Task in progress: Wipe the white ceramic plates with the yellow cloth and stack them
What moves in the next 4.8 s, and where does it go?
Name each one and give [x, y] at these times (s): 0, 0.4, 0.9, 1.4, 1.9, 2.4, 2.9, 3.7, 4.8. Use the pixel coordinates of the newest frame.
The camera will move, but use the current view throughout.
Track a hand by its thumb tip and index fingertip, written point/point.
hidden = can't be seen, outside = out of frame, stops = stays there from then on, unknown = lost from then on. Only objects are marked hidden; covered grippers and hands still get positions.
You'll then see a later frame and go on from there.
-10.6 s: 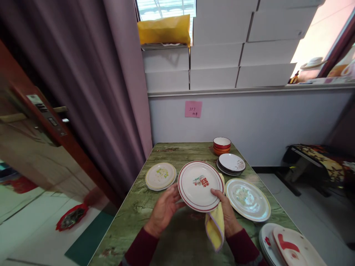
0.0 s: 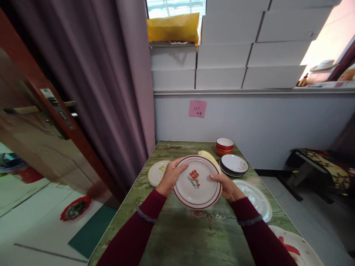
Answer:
white plate with red rim and red motif: [197, 182] [196, 175] [197, 169] [191, 174] [199, 187] [187, 174] [185, 179] [193, 181] [188, 182]
yellow cloth: [209, 157] [219, 182] [211, 190] [195, 187] [181, 175] [196, 181] [205, 169] [202, 213] [196, 165]
left hand: [189, 166]/[191, 161] [183, 164]/[182, 163] [185, 169]/[184, 168] [181, 165]/[190, 162] [179, 172]/[192, 169] [168, 167]/[180, 161] [185, 180]/[182, 171] [177, 187]/[174, 180] [171, 168]/[180, 173]
right hand: [210, 177]/[201, 169] [210, 182]/[205, 173] [203, 180]/[210, 170] [204, 187]/[197, 180] [186, 179]/[182, 167] [198, 188]/[198, 176] [205, 165]/[206, 162] [200, 188]/[197, 190] [199, 173]/[197, 164]

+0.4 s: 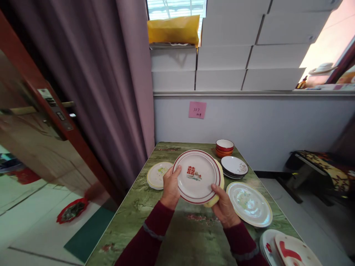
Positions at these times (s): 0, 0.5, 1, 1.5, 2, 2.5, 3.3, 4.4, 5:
white plate with red rim and red motif: [196, 177] [197, 171] [191, 176] [199, 190] [187, 176] [185, 181] [193, 183] [188, 184] [166, 183]
yellow cloth: [220, 185] [211, 192] [195, 189] [181, 177] [196, 183] [205, 171] [202, 216] [196, 166] [211, 214]
left hand: [183, 166]/[182, 165] [185, 171]/[183, 170] [180, 167]/[190, 164] [179, 174]/[192, 170] [168, 169]/[180, 163] [185, 182]/[182, 173] [176, 189]/[173, 182] [170, 170]/[180, 175] [153, 180]/[155, 180]
right hand: [210, 184]/[205, 175] [203, 182]/[210, 172] [204, 190]/[197, 182] [186, 182]/[182, 169] [198, 190]/[198, 179] [205, 166]/[206, 164] [200, 191]/[197, 192] [199, 175]/[197, 165] [214, 201]/[208, 203]

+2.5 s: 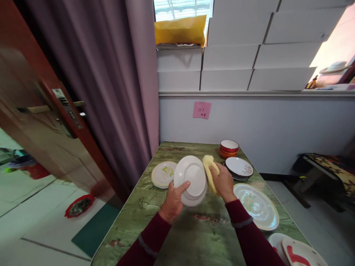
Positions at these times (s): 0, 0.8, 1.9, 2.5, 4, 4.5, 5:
white plate with red rim and red motif: [190, 180] [198, 183] [193, 184] [170, 181] [165, 172] stops
yellow cloth: [210, 171] [206, 216] [201, 166] [216, 215] [211, 227] stops
left hand: [191, 181]/[187, 172] [182, 188]/[178, 181] [176, 169]/[185, 174] [158, 179]/[160, 178] [154, 166]/[153, 167] unknown
right hand: [210, 167]/[211, 164] [205, 191]/[202, 192] [204, 175]/[202, 165] [218, 202]/[212, 204] [211, 214]/[206, 218] stops

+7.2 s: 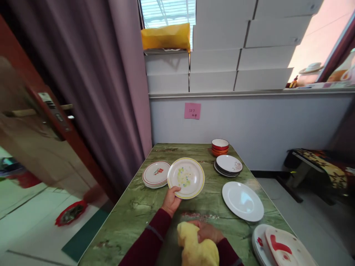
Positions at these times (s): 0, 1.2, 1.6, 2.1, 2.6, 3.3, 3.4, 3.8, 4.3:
yellow cloth: [197, 247] [190, 193] [190, 172] [178, 181] [174, 199] [175, 209] [188, 201] [197, 192] [176, 203]
white floral plate with yellow rim: [186, 178] [184, 190] [187, 193] [189, 197] [187, 193] stops
left hand: [182, 187]/[182, 176] [167, 189]/[182, 183] [170, 189]/[184, 183] [171, 190]/[186, 185] [170, 190]/[184, 187] [166, 190]/[180, 183] [171, 191]/[180, 184] [182, 199]/[182, 187] [167, 190]/[183, 186]
right hand: [196, 242]/[185, 233] [193, 200]/[191, 189] [192, 181]/[192, 172] [183, 189]/[181, 178] [179, 206]/[176, 194] [182, 215]/[178, 202] [191, 203]/[192, 192] [202, 198]/[203, 187] [182, 210]/[178, 200]

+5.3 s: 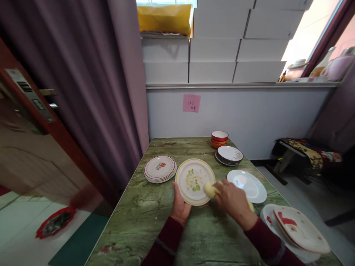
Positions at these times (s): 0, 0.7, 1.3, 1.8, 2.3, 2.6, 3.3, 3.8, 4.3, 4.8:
yellow cloth: [212, 191] [202, 152] [212, 183] [202, 161] [216, 156] [189, 150] [180, 172] [198, 180] [214, 188] [215, 184]
white floral plate with yellow rim: [195, 182] [193, 177] [194, 158] [192, 156] [194, 167] [195, 173] [188, 156] [184, 159] [198, 163] [191, 165]
left hand: [174, 182]/[186, 174] [175, 177]/[185, 168] [189, 161]/[187, 154] [178, 149]/[187, 147] unknown
right hand: [219, 192]/[216, 188] [205, 159]/[204, 150] [206, 162]/[199, 158] [207, 169]/[204, 154] [208, 163]/[212, 149] [188, 148]/[188, 144] [188, 176]/[182, 162] unknown

